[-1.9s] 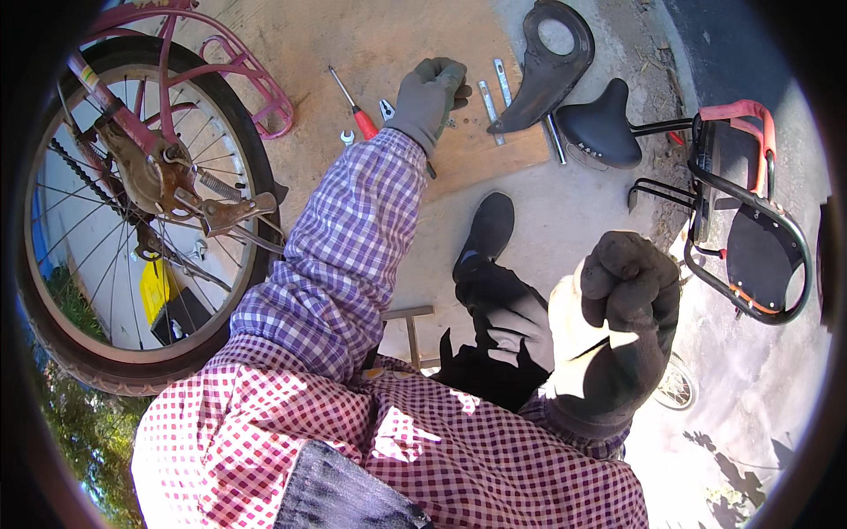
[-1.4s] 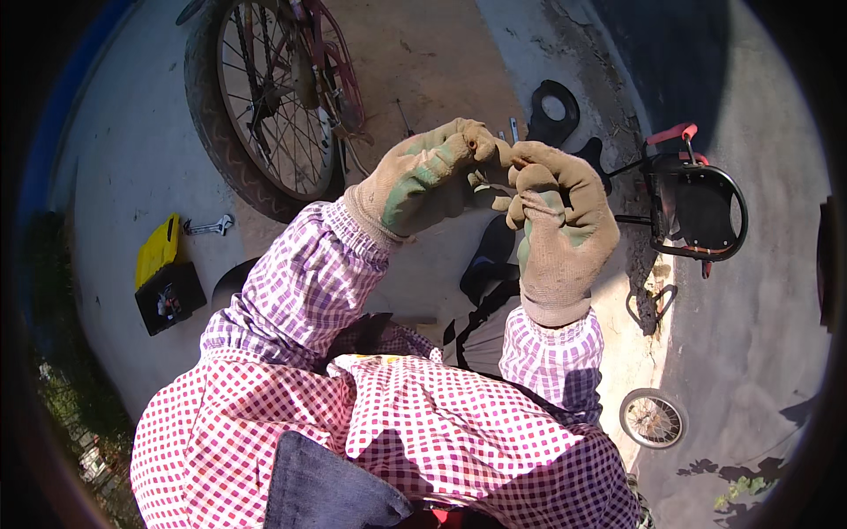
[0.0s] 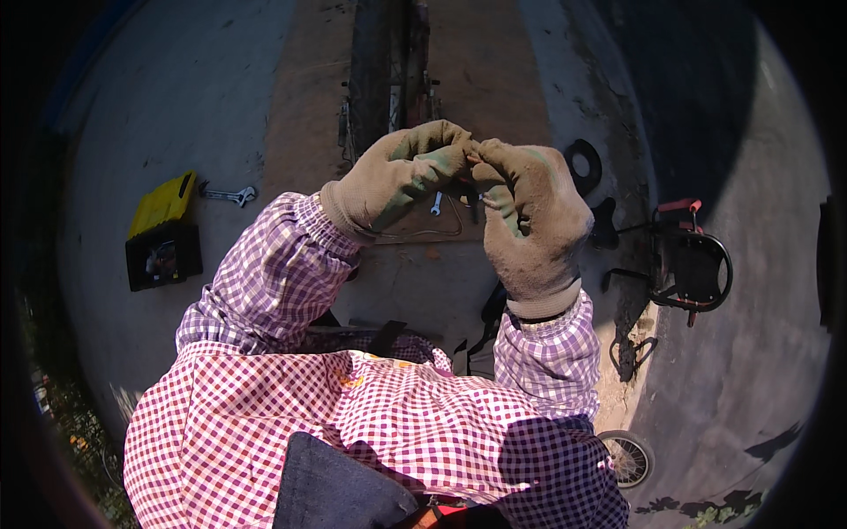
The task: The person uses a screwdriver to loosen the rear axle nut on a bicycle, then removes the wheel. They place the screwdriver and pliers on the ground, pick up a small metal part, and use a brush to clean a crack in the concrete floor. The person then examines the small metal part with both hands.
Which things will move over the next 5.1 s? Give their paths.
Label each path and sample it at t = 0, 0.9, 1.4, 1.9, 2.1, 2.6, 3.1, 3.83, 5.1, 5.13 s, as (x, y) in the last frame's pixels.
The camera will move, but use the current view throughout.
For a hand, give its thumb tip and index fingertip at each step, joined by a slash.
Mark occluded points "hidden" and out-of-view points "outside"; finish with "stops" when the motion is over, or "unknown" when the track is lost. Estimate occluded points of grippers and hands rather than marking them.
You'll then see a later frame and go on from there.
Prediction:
small metal bolt: (472, 148) (484, 149) (493, 147) hidden hidden hidden hidden hidden hidden hidden
left hand: (452, 143)/(473, 144) (472, 143)/(482, 153) (477, 145)/(486, 145) (467, 123)/(479, 126) (539, 121)/(536, 125) (519, 110)/(514, 110) (652, 206)/(649, 231) unknown
right hand: (490, 184)/(491, 147) (503, 184)/(507, 149) (496, 168)/(508, 149) (545, 174)/(541, 150) (638, 190)/(637, 177) (631, 184)/(623, 176) (670, 268)/(662, 263) unknown

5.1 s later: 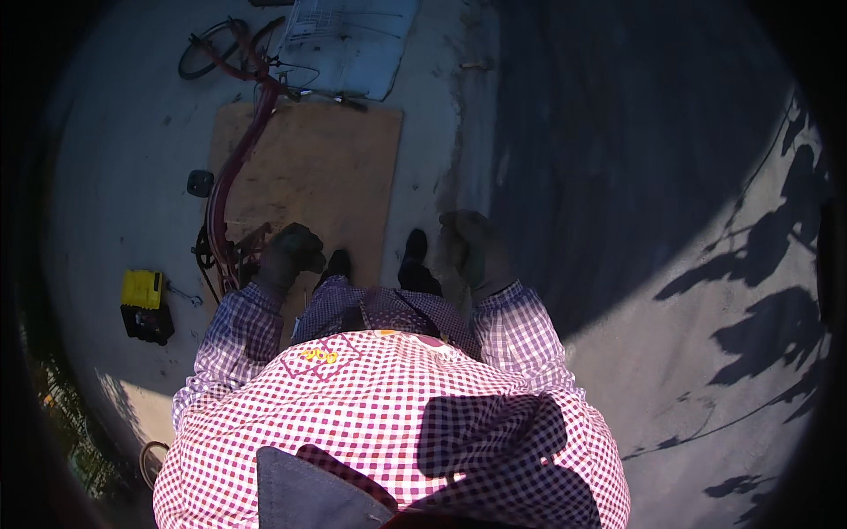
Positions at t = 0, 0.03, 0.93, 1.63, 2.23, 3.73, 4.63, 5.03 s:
left hand: (307, 236)/(313, 244) (302, 236)/(309, 243) (349, 240)/(359, 249) (466, 131)/(470, 137) (476, 130)/(481, 138) (461, 113)/(468, 118) stops
right hand: (462, 214)/(444, 218) (465, 214)/(447, 218) (493, 219)/(483, 218) (502, 128)/(502, 129) (509, 138)/(512, 137) (490, 124)/(494, 125) (493, 125)/(498, 125) (496, 124)/(502, 126)

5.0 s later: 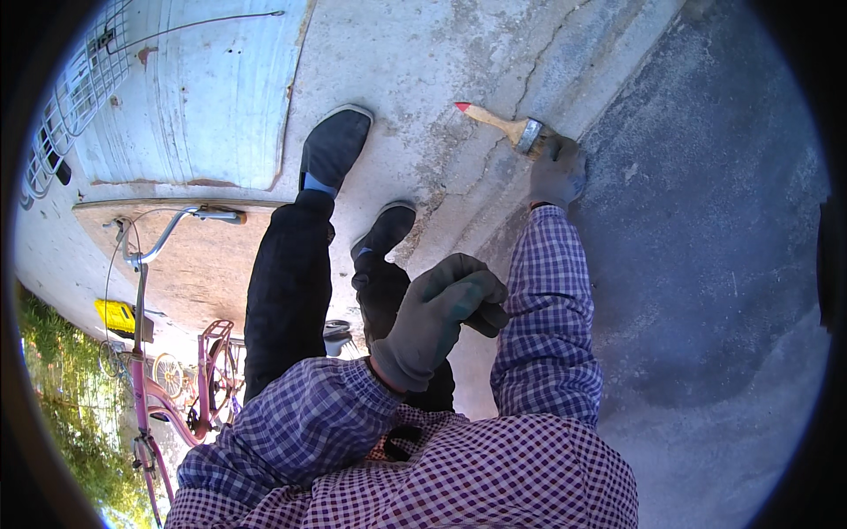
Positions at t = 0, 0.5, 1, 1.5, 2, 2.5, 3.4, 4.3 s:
right hand: (549, 139)/(559, 141) (549, 144)/(555, 143) (541, 144)/(544, 135) (542, 144)/(545, 135) (547, 139)/(554, 136) (537, 139)/(545, 136) (530, 132)/(536, 128) (535, 113)/(537, 94)

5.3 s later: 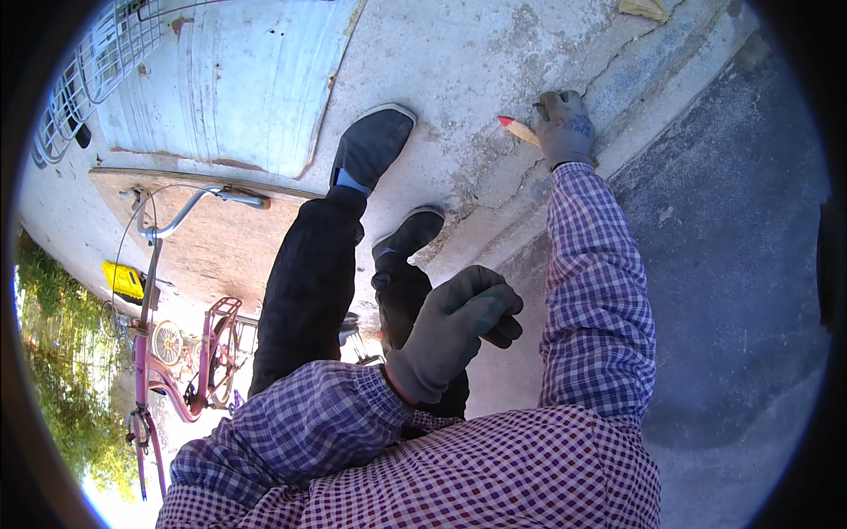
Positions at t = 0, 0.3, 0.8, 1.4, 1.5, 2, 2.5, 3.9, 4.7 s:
left hand: (501, 295)/(511, 297) (498, 295)/(509, 293) (488, 288)/(499, 282) (491, 285)/(503, 277) (490, 284)/(501, 278) (484, 283)/(498, 285) (492, 281)/(504, 283) (479, 273)/(488, 277) (521, 301)/(523, 303)
right hand: (545, 118)/(548, 103) (542, 117)/(544, 100) (556, 143)/(560, 142) (568, 158)/(575, 159) (568, 158)/(576, 158) (559, 165)/(565, 154) (551, 161)/(558, 152) (542, 138)/(536, 138) (553, 175)/(550, 173)

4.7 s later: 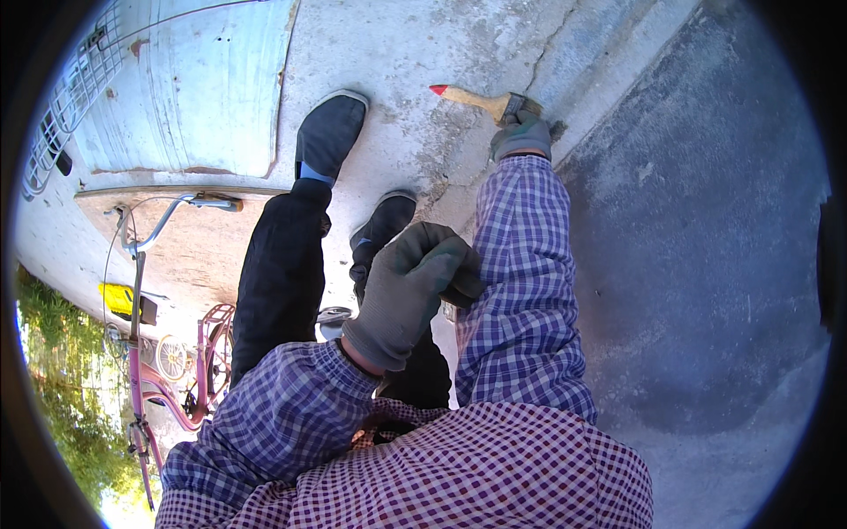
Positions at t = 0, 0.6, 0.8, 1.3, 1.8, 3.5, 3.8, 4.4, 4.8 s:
wooden paintbrush with red tip: (492, 104) (492, 104) (492, 104) (492, 104) (492, 104) (459, 70) (458, 69) (455, 126) (451, 183)
small metal bolt: hidden hidden hidden (402, 228) (398, 222) (490, 100) (494, 104) (518, 136) (503, 171)
left hand: (454, 246)/(463, 249) (401, 226)/(410, 230) (386, 210)/(390, 211) (383, 224)/(384, 213) (384, 229)/(396, 187) (416, 82)/(427, 51) (424, 72)/(428, 59) (432, 171)/(423, 165) (439, 233)/(426, 220)
right hand: (519, 112)/(517, 112) (475, 144)/(471, 140) (454, 182)/(445, 176) (425, 216)/(409, 208) (420, 221)/(404, 218) (499, 101)/(485, 105) (500, 107)/(490, 110) (534, 146)/(524, 145) (517, 176)/(509, 173)

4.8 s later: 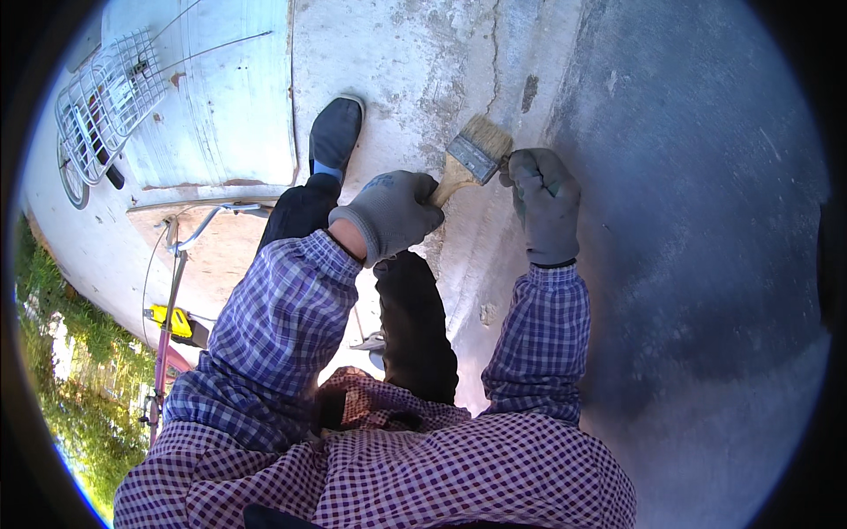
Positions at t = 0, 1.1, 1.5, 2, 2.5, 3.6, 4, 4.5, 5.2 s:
wooden paintbrush with red tip: (458, 172) (465, 194) (471, 198) (473, 200) (471, 202) (472, 205) (473, 206) (466, 200) (460, 196)
small metal bolt: (506, 157) (519, 164) (512, 159) (514, 154) (515, 157) hidden hidden (513, 173) (515, 169)
left hand: (443, 215)/(431, 205) (454, 242)/(445, 238) (459, 248)/(452, 242) (458, 250)/(454, 244) (456, 248)/(444, 247) (451, 251)/(440, 248) (450, 253)/(439, 250) (446, 244)/(434, 236) (434, 233)/(426, 223)
right hand: (519, 162)/(512, 160) (532, 180)/(537, 162) (520, 184)/(527, 169) (530, 179)/(524, 156) (530, 171)/(528, 149) (528, 186)/(527, 138) (530, 183)/(527, 135) (524, 181)/(527, 136) (529, 180)/(532, 141)

